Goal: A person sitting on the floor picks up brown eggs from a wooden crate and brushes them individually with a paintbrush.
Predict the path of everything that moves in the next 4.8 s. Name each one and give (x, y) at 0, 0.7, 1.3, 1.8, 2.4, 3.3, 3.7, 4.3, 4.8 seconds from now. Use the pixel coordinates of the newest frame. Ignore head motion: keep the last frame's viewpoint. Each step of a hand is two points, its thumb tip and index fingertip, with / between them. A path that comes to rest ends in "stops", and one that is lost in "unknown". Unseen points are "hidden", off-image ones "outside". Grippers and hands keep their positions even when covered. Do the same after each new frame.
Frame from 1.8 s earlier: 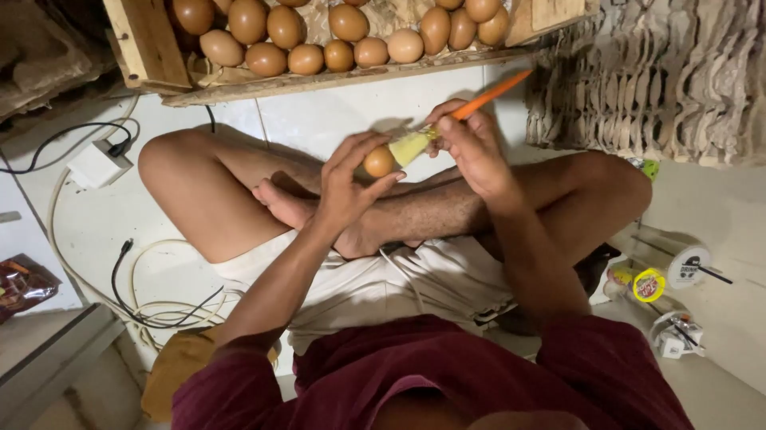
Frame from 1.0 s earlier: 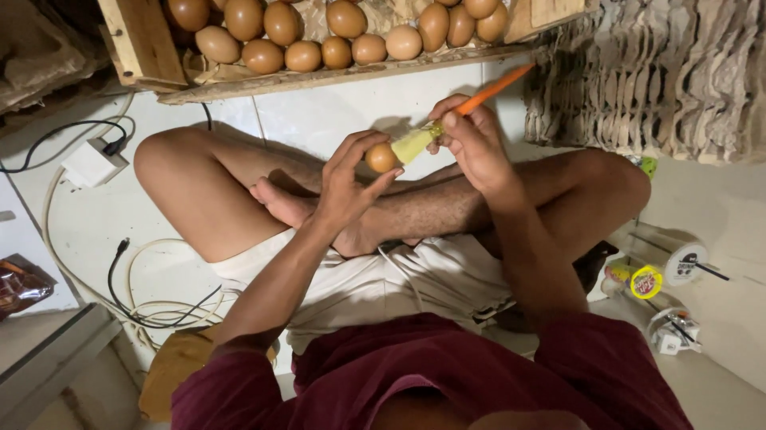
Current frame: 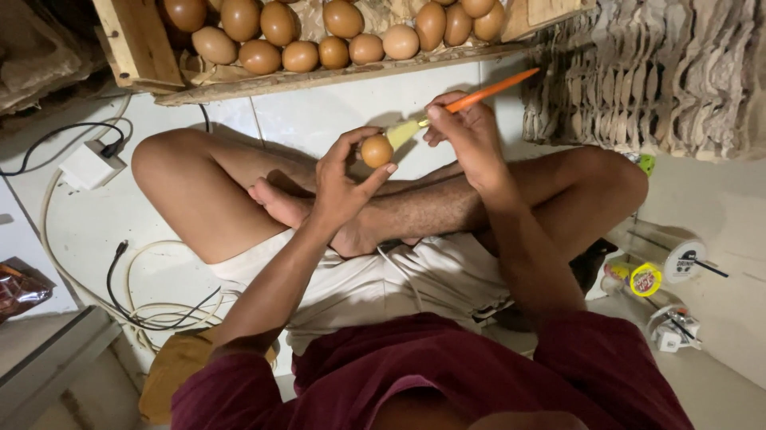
brown egg: (376, 150) (377, 153) (378, 152) (379, 153) (379, 155) (379, 155) (382, 157) (385, 158) (383, 166)
left hand: (394, 165)/(374, 126) (394, 167)/(373, 131) (393, 164)/(379, 128) (394, 167)/(379, 130) (396, 168)/(379, 130) (397, 169)/(377, 129) (398, 170)/(384, 132) (399, 172)/(388, 137) (399, 181)/(386, 146)
right hand: (434, 108)/(431, 106) (427, 111)/(427, 109) (437, 106)/(428, 108) (437, 104)/(427, 106) (435, 103)/(427, 105) (441, 102)/(430, 106) (427, 111)/(429, 112) (430, 106)/(426, 111) (429, 122)/(427, 126)

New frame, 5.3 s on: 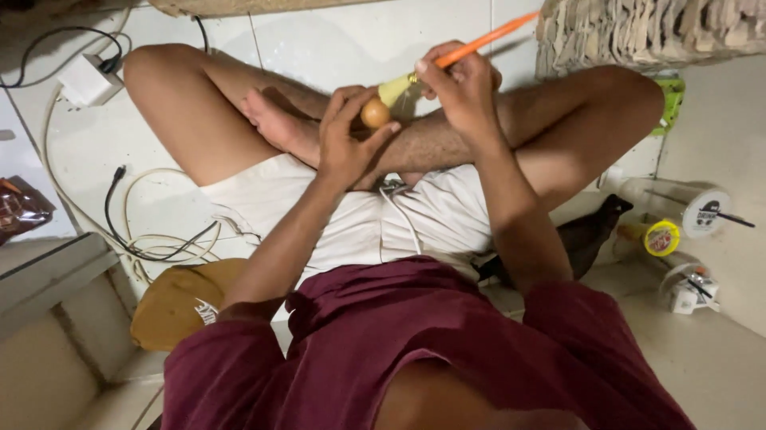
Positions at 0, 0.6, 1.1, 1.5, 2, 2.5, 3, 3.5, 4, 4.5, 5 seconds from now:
brown egg: (375, 112) (373, 108) (376, 107) (377, 109) (376, 102) (368, 104) stops
orange-handled paintbrush: (449, 60) (445, 51) (444, 51) (447, 52) (449, 56) (439, 68) (437, 82) (435, 79) (437, 72) stops
left hand: (397, 125)/(377, 87) (399, 120)/(381, 78) (396, 120)/(380, 78) (394, 117)/(387, 81) (377, 106)/(381, 80) (369, 90)/(381, 86) (352, 80)/(394, 81) (359, 82)/(365, 88) (363, 87)/(371, 88) (368, 90)/(362, 95) (353, 80)/(367, 87)
right hand: (416, 63)/(422, 64) (419, 53)/(419, 61) (424, 51)/(421, 60) (414, 55)/(424, 60) (416, 59)/(422, 58) (405, 86)/(413, 68) (406, 94)/(413, 78) (402, 89)/(404, 78) (402, 78)/(408, 69) stops

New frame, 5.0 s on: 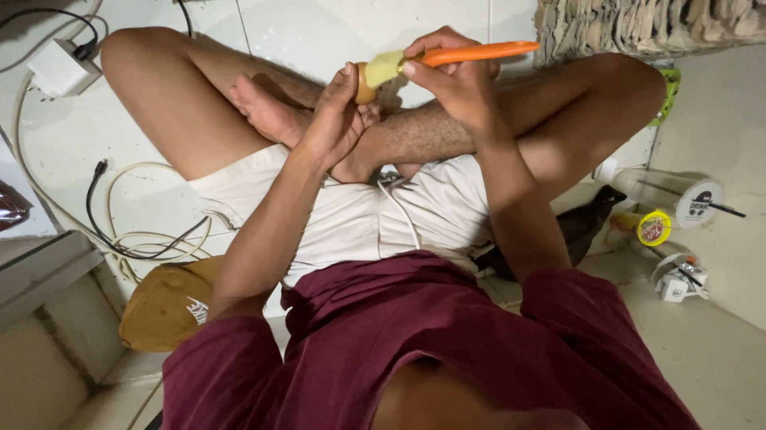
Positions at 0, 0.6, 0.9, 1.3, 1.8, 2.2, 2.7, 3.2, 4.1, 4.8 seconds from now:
brown egg: (364, 86) (362, 86) (362, 85) (358, 92) (359, 92) (357, 92) (356, 92) (355, 93) (358, 96) (390, 236)
orange-handled paintbrush: (440, 57) (439, 63) (439, 61) (436, 68) (438, 64) (436, 63) (436, 62) (436, 61) (432, 62) (503, 211)
left hand: (351, 65)/(365, 73) (353, 59)/(373, 74) (347, 59)/(376, 68) (357, 75)/(371, 76) (356, 82)/(362, 76) (350, 86)/(361, 74) (349, 85)/(360, 73) (353, 78)/(360, 74) (354, 82)/(361, 78) (378, 213)/(386, 210)
right hand: (403, 64)/(407, 55) (404, 73)/(400, 64) (402, 68)/(403, 59) (401, 80)/(396, 70) (405, 74)/(400, 64) (398, 75)/(399, 65) (397, 74)/(399, 62) (397, 73)/(398, 63) (391, 71)/(394, 59) (447, 218)/(461, 197)

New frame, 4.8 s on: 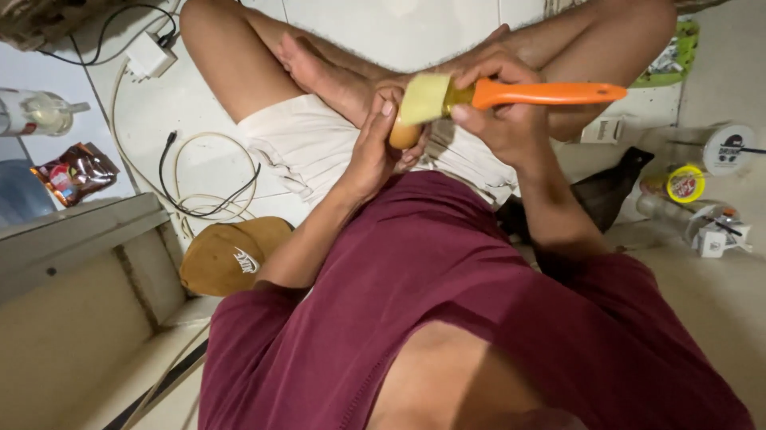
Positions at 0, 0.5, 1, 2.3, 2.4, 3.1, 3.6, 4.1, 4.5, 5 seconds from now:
brown egg: (405, 129) (377, 129) (383, 131) (390, 109) (391, 108) (393, 99) (406, 49) (405, 24) (398, 26) (395, 31)
orange-handled paintbrush: (499, 93) (494, 95) (493, 96) (505, 86) (506, 81) (495, 68) outside outside outside outside
left hand: (393, 102)/(402, 109) (354, 99)/(380, 111) (388, 128)/(392, 120) (402, 124)/(381, 90) (400, 120)/(384, 85) (395, 107)/(391, 77) (410, 64)/(392, 19) (415, 41)/outside (404, 41)/outside (404, 47)/(389, 3)
right hand: (451, 105)/(463, 87) (452, 107)/(456, 85) (448, 110)/(450, 92) (464, 98)/(461, 80) (460, 90)/(464, 71) (459, 81)/(454, 63) (498, 19)/outside outside outside (471, 16)/outside

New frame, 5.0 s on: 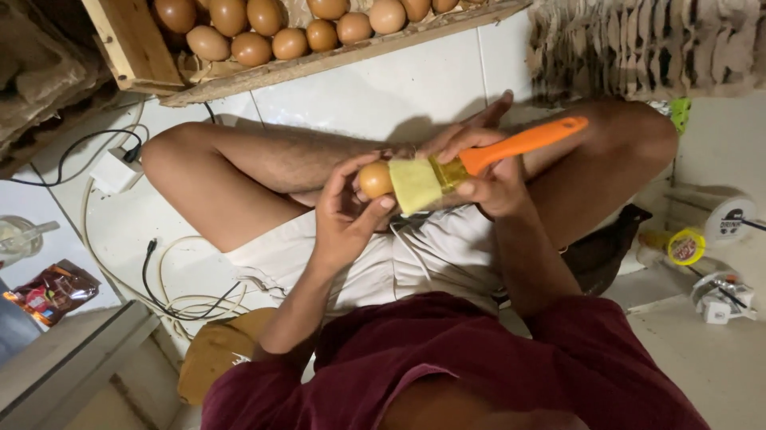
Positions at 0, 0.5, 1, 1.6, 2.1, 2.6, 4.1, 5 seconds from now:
brown egg: (376, 179) (379, 187) (385, 203) (398, 231) (393, 233) (398, 244) stops
orange-handled paintbrush: (481, 158) (480, 163) (492, 188) (500, 218) (495, 223) (497, 220) (494, 207) (492, 220)
left hand: (387, 196)/(366, 150) (394, 206)/(372, 159) (390, 219)/(375, 175) (408, 247)/(390, 205) (411, 251)/(389, 208) (421, 262)/(403, 217) (421, 265)/(407, 223) (419, 258)/(402, 226)
right hand: (459, 189)/(441, 157) (451, 192)/(437, 165) (453, 216)/(446, 178) (477, 240)/(462, 207) (479, 250)/(455, 216) (488, 243)/(463, 212) (469, 228)/(455, 193) (467, 246)/(452, 211)

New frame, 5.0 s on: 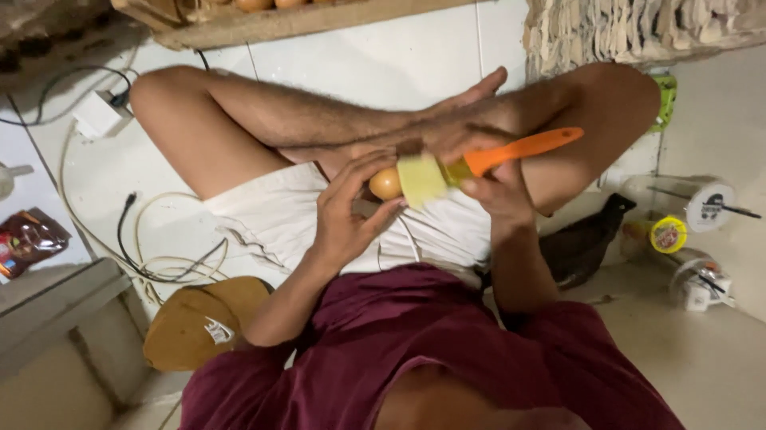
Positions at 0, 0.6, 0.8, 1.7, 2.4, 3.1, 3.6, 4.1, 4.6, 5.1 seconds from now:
brown egg: (387, 183) (388, 227) (384, 244) (389, 245) (385, 247) (386, 256) (383, 253) (361, 241) (363, 253) (365, 259)
orange-handled paintbrush: (483, 160) (485, 162) (475, 184) (480, 157) (485, 166) (491, 178) (462, 179) (488, 195) (490, 232) (495, 223)
left hand: (408, 197)/(393, 160) (415, 247)/(392, 206) (412, 264)/(389, 223) (408, 261)/(384, 219) (412, 264)/(384, 226) (411, 274)/(386, 234) (407, 268)/(382, 232) (377, 258)/(357, 214) (355, 273)/(371, 217) (360, 278)/(372, 224)
right hand: (458, 184)/(444, 154) (457, 170)/(447, 148) (474, 191)/(449, 184) (438, 157)/(447, 167) (450, 167)/(449, 172) (453, 184)/(447, 182) (425, 186)/(422, 189) (472, 199)/(439, 185) (470, 234)/(450, 211) (473, 227)/(457, 203)

